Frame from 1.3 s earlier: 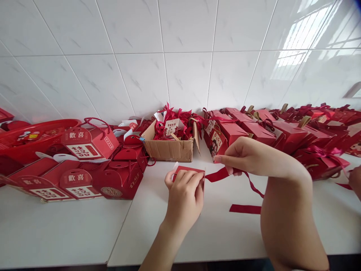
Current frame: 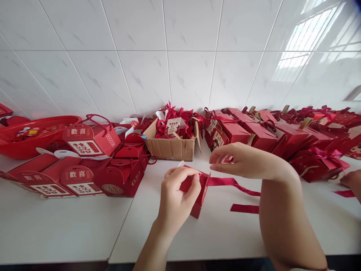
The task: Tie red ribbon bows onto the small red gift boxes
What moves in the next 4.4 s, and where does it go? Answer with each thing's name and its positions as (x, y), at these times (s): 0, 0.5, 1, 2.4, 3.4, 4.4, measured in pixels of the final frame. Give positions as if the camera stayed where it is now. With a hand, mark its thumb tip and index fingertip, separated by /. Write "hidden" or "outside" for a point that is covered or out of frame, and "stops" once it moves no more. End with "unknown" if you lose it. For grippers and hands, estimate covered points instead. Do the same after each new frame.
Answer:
red satin ribbon: (232, 183) (220, 194) (215, 175) (213, 187) stops
left hand: (195, 176)/(201, 179) (178, 171)/(185, 166) (184, 180)/(191, 182) (188, 192)/(195, 193) (188, 194)/(193, 192) (190, 194)/(195, 195)
right hand: (213, 167)/(212, 169) (199, 164)/(201, 168) (278, 110)/(280, 131) (185, 170)/(192, 177) (179, 174)/(181, 165) (182, 175)/(181, 174)

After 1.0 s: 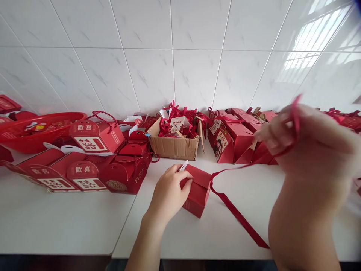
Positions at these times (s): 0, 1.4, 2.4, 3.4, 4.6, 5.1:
small red gift box: (196, 190) (197, 193) (198, 194) (200, 196) (200, 193) (195, 193)
red satin ribbon: (221, 175) (218, 186) (218, 187) (219, 187) (208, 165) (176, 175)
left hand: (188, 179)/(194, 181) (191, 191)/(199, 192) (192, 192)/(197, 191) (194, 193)/(199, 194) (192, 195)/(194, 192) (164, 211)/(175, 194)
right hand: (290, 110)/(292, 131) (189, 168)/(196, 176) (183, 172)/(185, 163) (186, 173)/(185, 173) (292, 128)/(289, 127) outside/(186, 247)

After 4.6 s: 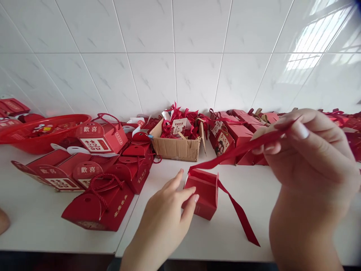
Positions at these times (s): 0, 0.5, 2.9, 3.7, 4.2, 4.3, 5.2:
small red gift box: (202, 193) (197, 192) (213, 167) (198, 173) (198, 174) stops
red satin ribbon: (210, 164) (178, 174) (241, 136) (225, 135) (224, 135) (225, 135) (222, 134)
left hand: (194, 195)/(196, 192) (167, 209)/(178, 193) (190, 105)/(188, 119) (188, 107)/(187, 110) (182, 103)/(180, 101) (180, 102)/(176, 100) (190, 103)/(185, 103)
right hand: (291, 129)/(287, 128) outside/(189, 241) (272, 101)/(265, 108) (243, 102)/(240, 112) (237, 106)/(233, 116) (236, 106)/(233, 116) (235, 105)/(231, 112)

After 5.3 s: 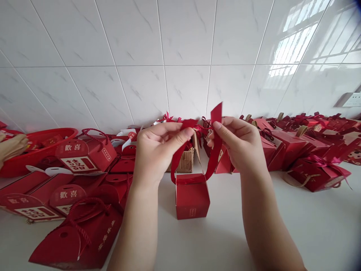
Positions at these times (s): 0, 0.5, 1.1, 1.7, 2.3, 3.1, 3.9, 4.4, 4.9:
small red gift box: (192, 197) (192, 197) (192, 197) (192, 197) (192, 197) (192, 197) (192, 197) (192, 197) (189, 206)
red satin ribbon: (214, 157) (202, 134) (208, 153) (207, 152) (189, 153) (185, 144) (186, 142) (187, 164) (188, 177)
left hand: (193, 130)/(187, 127) (204, 140)/(183, 145) (201, 141)/(188, 146) (202, 146)/(190, 148) (189, 146)/(182, 160) (185, 135)/(165, 153) (172, 146)/(176, 141) (156, 160)/(151, 152) (156, 167)/(146, 175)
right hand: (217, 124)/(215, 128) (203, 141)/(203, 153) (202, 139)/(199, 150) (199, 139)/(199, 150) (196, 154)/(193, 160) (196, 144)/(189, 146) (205, 143)/(199, 145) (222, 160)/(231, 172) (230, 175)/(242, 183)

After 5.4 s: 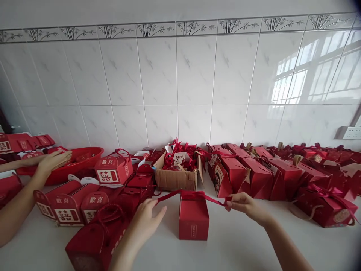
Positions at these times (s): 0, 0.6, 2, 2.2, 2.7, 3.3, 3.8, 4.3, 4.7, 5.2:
red satin ribbon: (192, 194) (194, 194) (195, 196) (196, 196) (196, 196) (196, 196) (197, 197) (197, 197) (197, 199) (197, 200)
left hand: (166, 204)/(160, 200) (167, 189)/(165, 187) (178, 194)/(177, 209) (180, 196)/(178, 210) (182, 200)/(179, 214) (180, 204)/(175, 215) (178, 208)/(173, 218) (178, 219)/(174, 229) (173, 220)/(169, 229) (170, 223)/(169, 230)
right hand: (227, 203)/(229, 213) (227, 197)/(226, 206) (220, 204)/(222, 212) (220, 206)/(220, 212) (219, 210)/(219, 217) (222, 213)/(221, 219) (224, 216)/(223, 221) (227, 218)/(231, 223) (229, 217)/(233, 222) (236, 216)/(239, 220)

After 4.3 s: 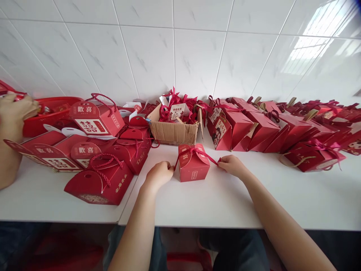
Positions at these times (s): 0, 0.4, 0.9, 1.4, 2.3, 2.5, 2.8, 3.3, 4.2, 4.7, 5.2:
small red gift box: (193, 164) (194, 164) (193, 164) (193, 164) (197, 181) (197, 187) (196, 180) (198, 172) (191, 164) stops
red satin ribbon: (193, 149) (193, 151) (193, 152) (192, 153) (197, 152) (199, 156) (199, 150) (197, 146) (204, 140) (212, 154) (209, 154)
left hand: (174, 167)/(170, 174) (169, 167)/(166, 174) (166, 170)/(165, 175) (161, 170)/(160, 174) (177, 100)/(176, 92) (197, 76)/(195, 73) (194, 48)/(190, 54) (174, 43)/(169, 51) (195, 158)/(193, 155) (195, 158)/(193, 155) (193, 159)/(191, 156)
right hand: (220, 165)/(223, 169) (222, 165)/(225, 168) (228, 163)/(230, 167) (232, 160)/(231, 163) (229, 90)/(234, 99) (229, 87)/(227, 97) (232, 77)/(232, 90) (234, 69)/(231, 81) (227, 95)/(222, 106) unknown

